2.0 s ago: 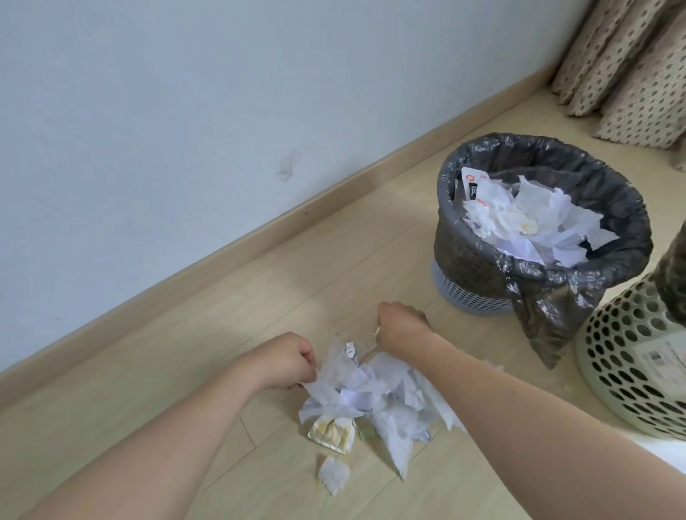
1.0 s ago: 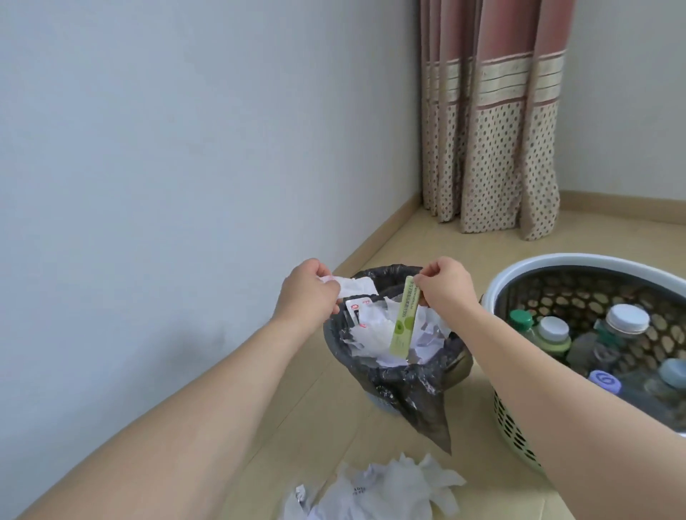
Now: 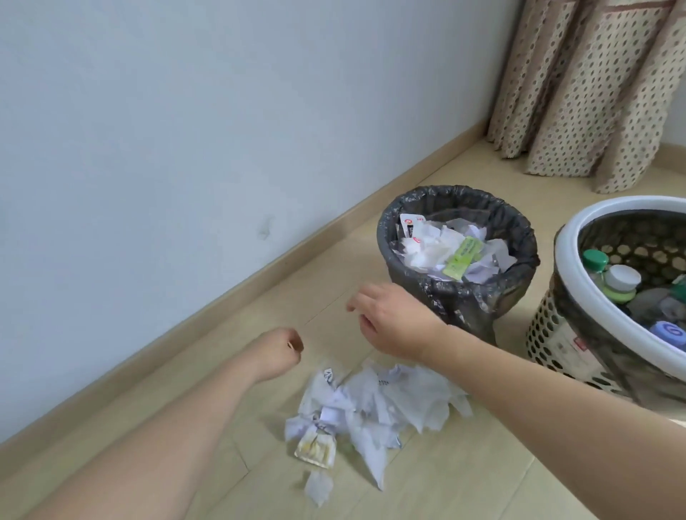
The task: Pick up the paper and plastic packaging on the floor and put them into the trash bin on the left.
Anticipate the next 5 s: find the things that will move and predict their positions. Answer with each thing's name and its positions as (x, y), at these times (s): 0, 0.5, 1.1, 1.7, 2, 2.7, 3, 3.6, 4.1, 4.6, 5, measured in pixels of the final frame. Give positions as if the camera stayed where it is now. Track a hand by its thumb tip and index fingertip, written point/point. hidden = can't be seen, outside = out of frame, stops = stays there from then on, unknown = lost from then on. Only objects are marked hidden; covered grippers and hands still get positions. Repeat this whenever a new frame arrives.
white tissue piece: (319, 392) (324, 404) (324, 288) (439, 241) hidden hidden hidden hidden hidden hidden hidden
white tissue piece: (364, 386) (349, 389) (367, 281) (460, 241) hidden hidden hidden hidden hidden hidden hidden
thin translucent scrap: hidden hidden (317, 388) (317, 388) (317, 388) (315, 385) (292, 377) (302, 337) (424, 203) (430, 242) hidden
crumpled printed paper: hidden hidden (359, 397) (359, 397) (359, 397) (356, 396) (359, 392) (382, 277) (451, 244) hidden hidden
left hand: (292, 355)/(303, 351) (320, 389)/(324, 388) (314, 289)/(312, 297) (415, 240)/(413, 247) (372, 230)/(382, 219) (304, 406)/(291, 414) (274, 379)/(263, 387) (299, 329)/(285, 330) (409, 202)/(395, 208) (372, 247)/(372, 252) (282, 408)/(283, 400)
right hand: (366, 313)/(350, 307) (370, 382)/(367, 374) (392, 277)/(363, 273) (476, 263)/(468, 253) (458, 240)/(452, 212) (357, 390)/(357, 372) (361, 373)/(360, 378) (381, 258)/(380, 267) (464, 251)/(456, 247) (463, 242)/(452, 223) (334, 384)/(331, 376)

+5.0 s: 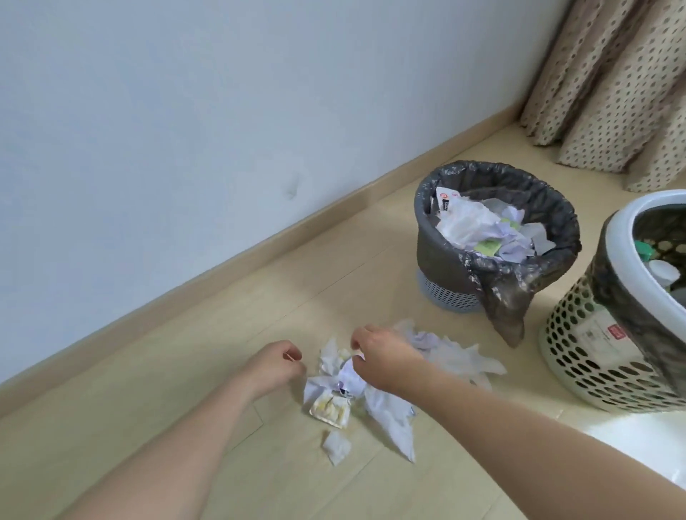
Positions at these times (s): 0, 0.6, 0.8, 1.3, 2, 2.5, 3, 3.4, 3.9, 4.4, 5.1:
narrow tissue strip: (318, 386) (301, 388) (293, 384) (372, 207) (469, 221) (461, 222) hidden hidden hidden hidden hidden
small lavender paper scrap: hidden hidden hidden (311, 391) (311, 391) (311, 391) (306, 392) (336, 266) hidden hidden hidden
yellow-stained foil wrapper: (331, 409) (331, 409) (331, 409) (331, 409) (331, 409) (331, 409) (368, 319) (402, 234) (484, 208) (482, 216) (482, 216)
small white tissue square: (337, 446) (337, 446) (337, 446) (337, 446) (337, 446) (337, 446) (337, 446) (337, 446) (337, 446) (337, 446) (325, 401)
long pointed tissue: (393, 422) (393, 422) (393, 422) (393, 422) (393, 422) (393, 422) (393, 422) (393, 422) (393, 422) (393, 422) (385, 396)
left hand: (302, 368)/(303, 361) (282, 382)/(281, 385) (272, 375)/(277, 377) (361, 195)/(364, 194) (445, 206)/(450, 206) (303, 379)/(308, 378) (296, 390)/(297, 388) (323, 261)/(323, 259) (417, 216)/(423, 219) (345, 427)/(329, 422) (314, 393)/(311, 399)
right hand: (358, 349)/(354, 342) (342, 375)/(345, 380) (347, 368)/(348, 373) (472, 191)/(471, 192) (530, 214)/(523, 201) (358, 369)/(350, 358) (329, 401)/(332, 401) (402, 222)/(406, 216) (496, 213)/(490, 193) (356, 366)/(359, 352) (381, 373)/(386, 381)

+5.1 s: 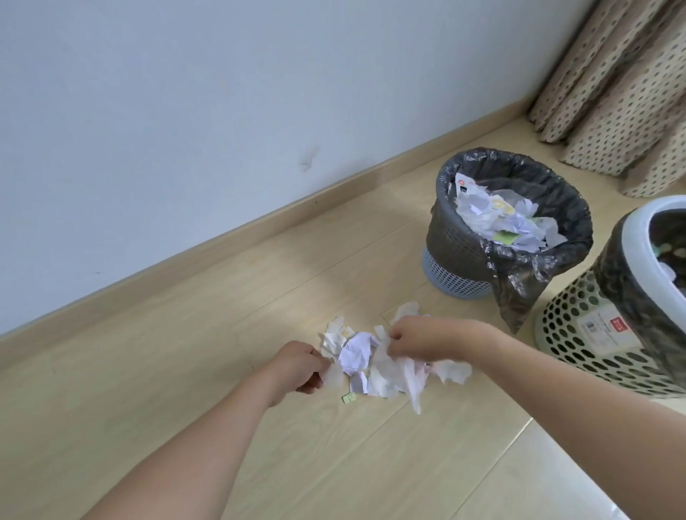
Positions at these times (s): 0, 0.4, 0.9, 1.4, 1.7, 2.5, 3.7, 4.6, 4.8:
small white tissue square: (333, 374) (429, 203) (497, 198) hidden hidden hidden hidden hidden hidden
long pointed tissue: (401, 372) (505, 192) (505, 209) (507, 207) hidden hidden hidden hidden hidden
left hand: (323, 366)/(321, 371) (416, 197)/(414, 198) (473, 196)/(480, 195) (362, 255)/(373, 258) (339, 379)/(342, 377) (337, 403)/(337, 401) (471, 188)/(486, 189) (350, 346)/(348, 346) (346, 337)/(347, 340)
right hand: (396, 351)/(403, 358) (535, 180)/(520, 169) (525, 230)/(519, 214) (432, 286)/(420, 276) (378, 381)/(382, 364) (398, 342)/(396, 345) (546, 214)/(540, 192) (365, 378)/(371, 384) (368, 371)/(381, 383)

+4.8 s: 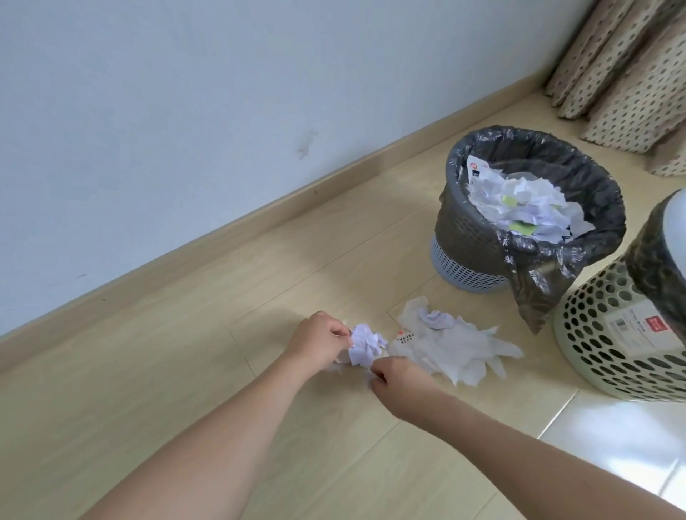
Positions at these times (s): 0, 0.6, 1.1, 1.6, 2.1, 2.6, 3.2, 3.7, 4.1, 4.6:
lavender paper piece: (364, 345) (464, 153) (513, 193) (513, 193) (513, 193) hidden hidden hidden hidden hidden
torn tissue scrap: hidden (359, 367) (359, 367) (335, 364) (327, 369) (388, 226) (433, 194) (462, 173) stops
crumpled tissue scrap: (342, 341) (342, 341) (342, 341) (342, 341) (343, 345) (455, 201) hidden hidden hidden hidden
white and yellow packet: hidden (354, 351) (354, 351) (354, 351) (354, 351) (354, 351) (354, 351) (354, 351) (348, 365) (301, 337)
left hand: (349, 338)/(350, 342) (473, 138)/(470, 139) (368, 253)/(372, 254) (326, 357)/(324, 356) (321, 354)/(319, 354) (376, 222)/(375, 224) (490, 174)/(493, 171) (353, 288)/(362, 257) (335, 363)/(339, 357) (292, 345)/(290, 357)
right hand: (373, 375)/(387, 388) (573, 183)/(577, 191) (490, 230)/(475, 219) (360, 342)/(360, 326) (354, 345)/(360, 341) (455, 207)/(447, 199) (559, 197)/(566, 172) (475, 250)/(456, 230) (402, 325)/(400, 311) (381, 321)/(372, 324)

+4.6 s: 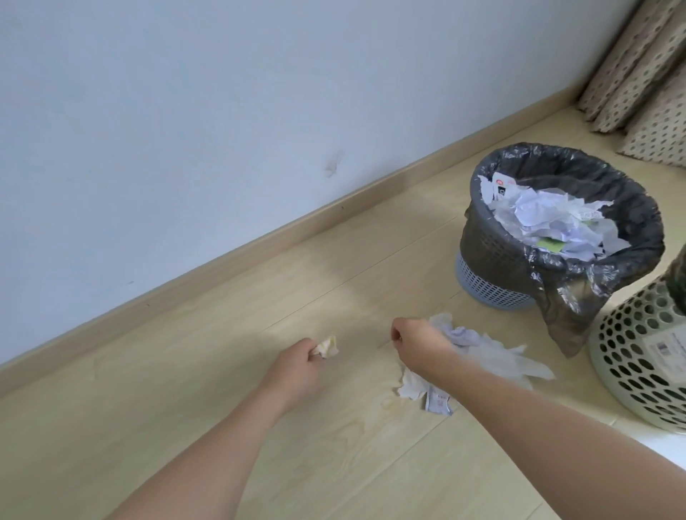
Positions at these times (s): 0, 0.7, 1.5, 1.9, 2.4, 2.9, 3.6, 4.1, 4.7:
white and yellow packet: (326, 347) (527, 207) (527, 207) (527, 207) (527, 207) hidden hidden hidden hidden
ragged white tissue piece: (412, 386) (412, 386) (403, 370) (396, 309) (537, 133) (552, 195) hidden hidden hidden
crumpled lavender paper: (463, 337) (463, 337) (459, 315) (457, 301) (588, 190) hidden hidden hidden hidden
small white and red sachet: (438, 401) (438, 401) (438, 401) (438, 401) hidden hidden (440, 409) (418, 388) (388, 359)
large white tissue: (504, 362) (504, 362) (504, 362) (504, 362) (504, 362) (504, 362) (504, 362) (497, 359) (483, 359)
left hand: (317, 355)/(315, 366) (466, 228)/(472, 218) (389, 364)/(386, 368) (385, 317)/(391, 315) (516, 141)/(509, 143) (525, 189)/(538, 177) (436, 398)/(414, 391) (435, 389)/(415, 377) (368, 353)/(369, 368)
right hand: (405, 334)/(396, 337) (581, 207)/(559, 190) (462, 325)/(457, 322) (456, 294)/(466, 306) (604, 186)/(600, 187) (597, 198)/(588, 182) (482, 402)/(489, 376) (488, 389)/(492, 383) (485, 333)/(494, 346)

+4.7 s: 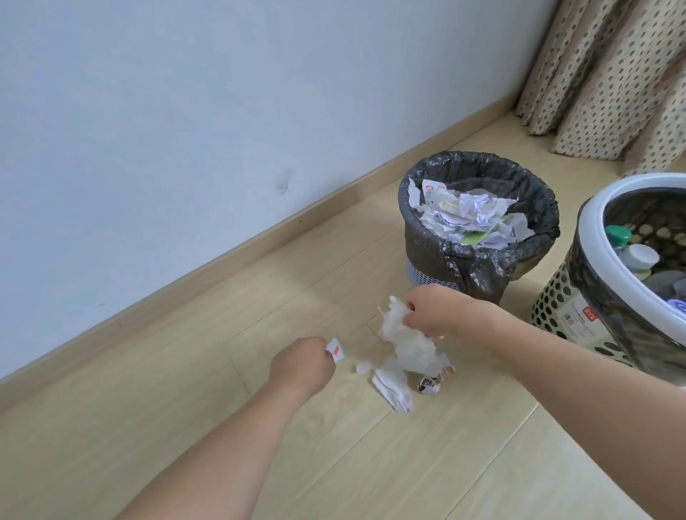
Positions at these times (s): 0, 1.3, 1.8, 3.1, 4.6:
small white and red sachet: (334, 351) (447, 184) hidden (431, 202) (431, 202)
large white tissue: (413, 341) (499, 187) (470, 191) stops
folded white napkin: (392, 387) (392, 387) (392, 387) (365, 345) (454, 216)
dark printed snack wrapper: (431, 383) (431, 383) (431, 383) (436, 360) (491, 211)
left hand: (318, 348)/(317, 360) (439, 196)/(437, 204) (398, 186)/(406, 183) (348, 342)/(351, 347) (358, 312)/(356, 305)
right hand: (416, 319)/(424, 329) (492, 226)/(481, 222) (486, 197)/(481, 182) (435, 352)/(437, 361) (414, 308)/(411, 304)

